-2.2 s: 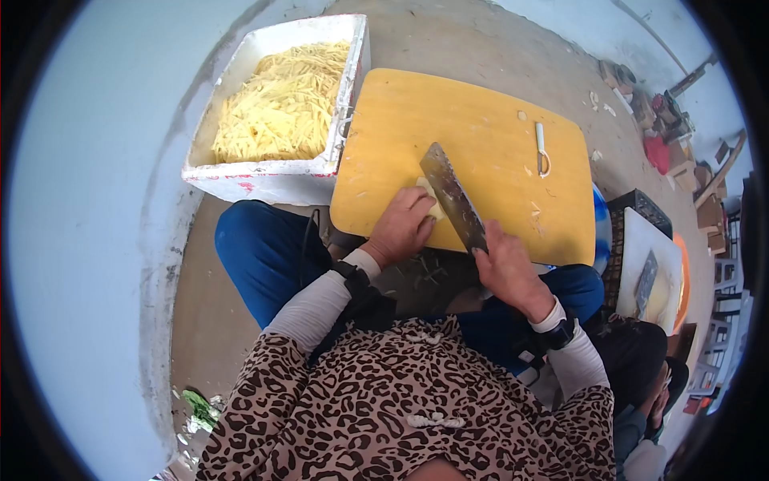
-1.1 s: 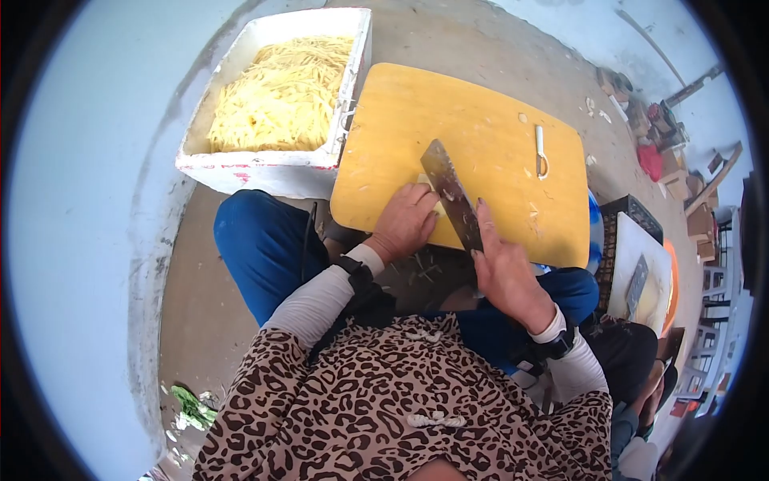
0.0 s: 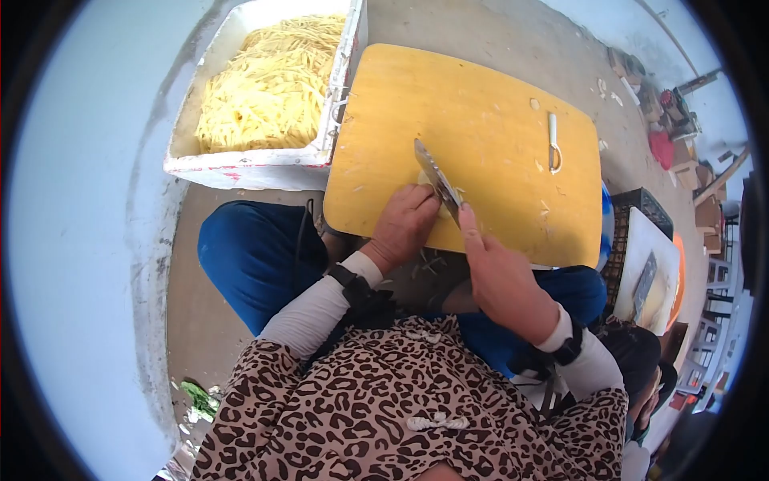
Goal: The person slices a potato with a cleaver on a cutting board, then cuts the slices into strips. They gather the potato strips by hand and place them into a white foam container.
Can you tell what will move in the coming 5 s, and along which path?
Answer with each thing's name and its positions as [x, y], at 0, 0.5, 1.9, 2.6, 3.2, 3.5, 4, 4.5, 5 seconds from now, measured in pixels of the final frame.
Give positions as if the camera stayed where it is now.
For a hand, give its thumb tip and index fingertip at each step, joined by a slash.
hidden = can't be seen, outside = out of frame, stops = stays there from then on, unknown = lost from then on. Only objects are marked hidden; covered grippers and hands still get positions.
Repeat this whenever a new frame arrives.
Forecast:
steel cleaver: [442, 186] [452, 183] [442, 195] [452, 178] [439, 192] [433, 174] [440, 195] [440, 175] [440, 196]
pile of cut potato: [433, 190] [429, 199] [433, 206] [429, 203] [431, 206] [430, 201] [438, 198] [446, 194] [454, 191]
right hand: [478, 272]/[469, 207] [481, 246]/[485, 194] [480, 266]/[473, 211] [472, 235]/[480, 186] [476, 261]/[469, 205] [463, 241]/[463, 189] [473, 255]/[473, 206] [464, 233]/[471, 184] [471, 256]/[470, 205]

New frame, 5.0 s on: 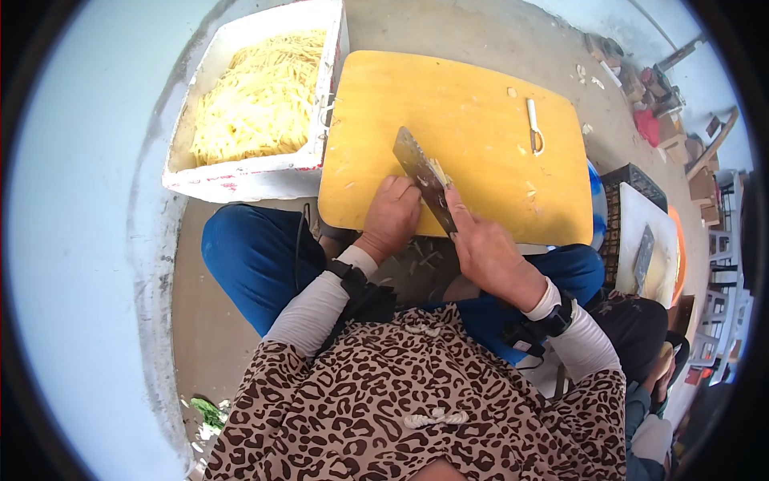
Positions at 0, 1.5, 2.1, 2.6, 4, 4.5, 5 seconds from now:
steel cleaver: [425, 180] [426, 174] [412, 166] [479, 160] [497, 171] [489, 173] [509, 174]
pile of cut potato: [437, 174] [414, 193] [440, 190] stops
handful of potato strips: hidden hidden hidden hidden [416, 153] [434, 180] hidden
left hand: [416, 201]/[419, 196] [406, 197]/[409, 192] [409, 199]/[412, 195] [412, 154]/[415, 156] [415, 143]/[427, 144] [438, 161]/[445, 168] [300, 88]/[308, 93]
right hand: [461, 235]/[454, 186] [455, 227]/[457, 179] [444, 223]/[440, 178] [498, 199]/[502, 162] [516, 212]/[513, 176] [511, 212]/[507, 176] [524, 211]/[523, 179]

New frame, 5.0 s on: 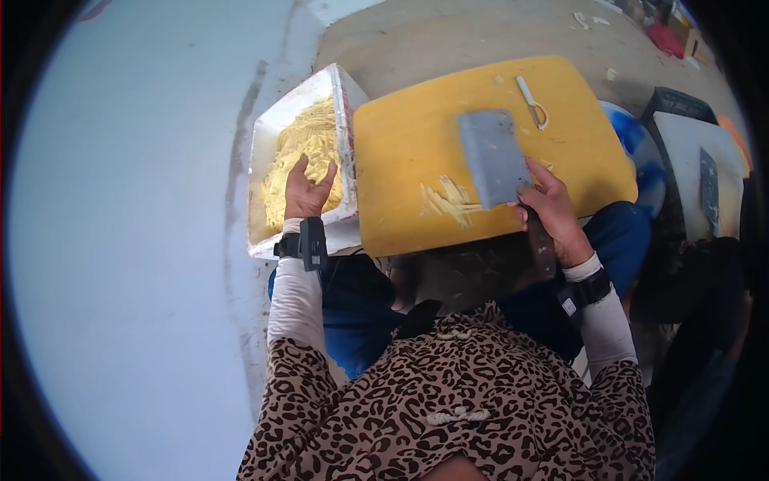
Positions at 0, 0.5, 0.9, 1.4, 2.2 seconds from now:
steel cleaver: [495, 161] [509, 170] [497, 196] [506, 196] [463, 194]
pile of cut potato: [451, 201] [451, 201] [456, 198] [456, 199] [445, 175]
left hand: [314, 159]/[324, 159] [437, 226]/[413, 201] [462, 220]/[441, 192] [461, 222]/[442, 192] [468, 187]/[438, 172]
right hand: [521, 191]/[516, 160] [527, 206]/[529, 168] [524, 232]/[523, 192] [529, 233]/[530, 193] [484, 229]/[486, 189]

